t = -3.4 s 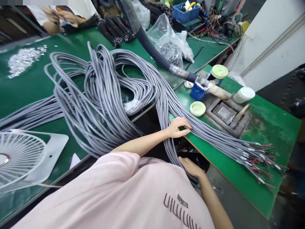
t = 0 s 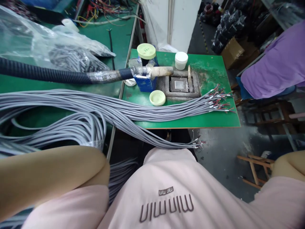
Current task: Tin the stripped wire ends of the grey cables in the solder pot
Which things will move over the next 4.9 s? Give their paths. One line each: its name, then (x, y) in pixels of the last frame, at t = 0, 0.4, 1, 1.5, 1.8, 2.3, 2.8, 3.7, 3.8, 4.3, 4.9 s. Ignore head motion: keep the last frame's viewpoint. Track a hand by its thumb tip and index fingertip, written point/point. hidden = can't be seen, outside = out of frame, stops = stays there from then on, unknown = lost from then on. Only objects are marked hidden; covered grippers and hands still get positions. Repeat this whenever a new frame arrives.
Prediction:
grey cable with stripped wire ends: hidden hidden (198, 119) (180, 128) (183, 135) (181, 133) (177, 139) (187, 138) (187, 138) (184, 135) (185, 123)

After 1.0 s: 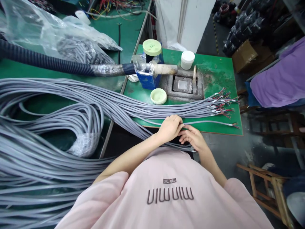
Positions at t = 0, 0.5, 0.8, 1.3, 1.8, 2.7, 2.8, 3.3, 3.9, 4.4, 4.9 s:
grey cable with stripped wire ends: (198, 122) (177, 130) (179, 138) (177, 136) (172, 141) (183, 141) (183, 141) (180, 138) (184, 126) (184, 124) (190, 118)
left hand: (183, 124)/(182, 124) (173, 125)/(176, 119) (177, 130)/(180, 130) (170, 119)/(167, 120) (168, 125)/(169, 127) (182, 125)/(181, 128) (181, 122)/(181, 124) (175, 116)/(175, 117) (167, 118)/(170, 117) (167, 119)/(169, 118) (166, 119)/(167, 117)
right hand: (186, 130)/(182, 127) (177, 137)/(172, 136) (177, 139)/(177, 147) (175, 136)/(174, 142) (171, 146)/(171, 149) (181, 124)/(178, 119) (184, 122)/(180, 117) (178, 116)/(176, 119) (160, 91)/(164, 94) (161, 91)/(164, 92) (192, 81)/(194, 84)

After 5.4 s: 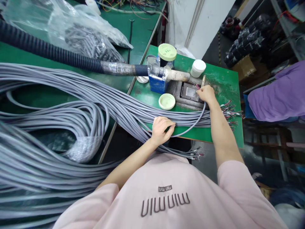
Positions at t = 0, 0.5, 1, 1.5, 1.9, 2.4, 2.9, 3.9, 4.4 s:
grey cable with stripped wire ends: (193, 126) (193, 126) (201, 136) (198, 153) (197, 155) (194, 154) (195, 151) (192, 153) (190, 154)
left hand: (174, 126)/(175, 125) (174, 126)/(175, 125) (174, 127)/(176, 126) (195, 135)/(195, 130) (193, 133)/(192, 133) (190, 132)/(186, 135) (193, 133)/(189, 137) (195, 145)/(196, 146) (193, 144)/(193, 145)
right hand: (198, 92)/(199, 93) (197, 92)/(198, 94) (203, 101)/(204, 108) (198, 129)/(197, 137) (193, 131)/(194, 140) (191, 140)/(188, 141) (194, 142)/(190, 144) (198, 141)/(197, 139) (217, 130)/(214, 131)

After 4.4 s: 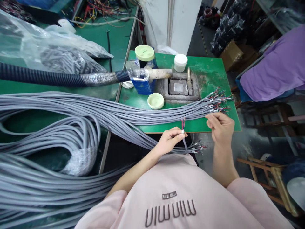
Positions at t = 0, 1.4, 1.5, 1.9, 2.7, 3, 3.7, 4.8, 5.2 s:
grey cable with stripped wire ends: (185, 146) (181, 122) (178, 119) (172, 116) (173, 98) (173, 96) (183, 140) (180, 142) (180, 143)
left hand: (186, 135)/(188, 136) (163, 139)/(163, 133) (161, 138)/(162, 133) (158, 137)/(159, 132) (148, 120)/(149, 115) (149, 118)/(150, 113) (169, 121)/(175, 126) (176, 129)/(183, 135) (177, 130)/(183, 134)
right hand: (206, 116)/(204, 118) (158, 85)/(157, 86) (155, 86)/(154, 87) (153, 86)/(154, 88) (187, 67)/(186, 70) (186, 69)/(185, 71) (181, 131)/(172, 129) (180, 147)/(180, 149) (180, 147)/(180, 149)

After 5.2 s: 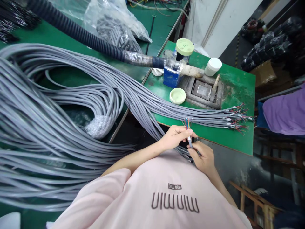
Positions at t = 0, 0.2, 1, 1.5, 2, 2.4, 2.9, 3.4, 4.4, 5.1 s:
grey cable with stripped wire ends: hidden hidden hidden (180, 142) (194, 128) (203, 138) (194, 149) (188, 147) (191, 143) (196, 127)
left hand: (195, 131)/(196, 137) (195, 132)/(197, 138) (188, 130)/(190, 129) (177, 125)/(176, 120) (181, 128)/(178, 127) (191, 140)/(194, 131) (194, 140)/(197, 143) (181, 131)/(184, 132) (194, 125)/(191, 127) (175, 122)/(177, 120)
right hand: (189, 149)/(187, 150) (189, 148)/(187, 150) (190, 158)/(188, 158) (185, 149)/(182, 147) (211, 129)/(205, 126) (204, 146)/(197, 144) (192, 145)/(186, 152) (186, 148)/(182, 155) (196, 129)/(192, 126) (181, 91)/(185, 94)

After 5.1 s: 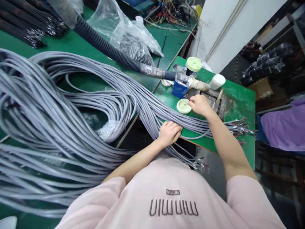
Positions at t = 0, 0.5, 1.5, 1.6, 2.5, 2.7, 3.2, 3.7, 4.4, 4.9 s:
grey cable with stripped wire ends: (200, 137) (201, 136) (212, 132) (212, 132) (213, 152) (205, 157) (207, 151) (202, 159) (198, 165) (195, 162)
left hand: (181, 131)/(183, 129) (180, 131)/(183, 129) (180, 132)/(182, 130) (180, 132)/(182, 130) (190, 134)/(191, 131) (203, 139)/(204, 134) (203, 136)/(200, 139) (201, 141)/(201, 142) (203, 158)/(202, 158) (200, 155)/(198, 155)
right hand: (188, 102)/(191, 105) (189, 102)/(191, 104) (211, 103)/(213, 105) (211, 103)/(213, 105) (215, 125)/(212, 131) (209, 135)/(207, 142) (204, 149)/(199, 152) (200, 147)/(198, 154) (212, 134)/(208, 136) (201, 138)/(200, 141)

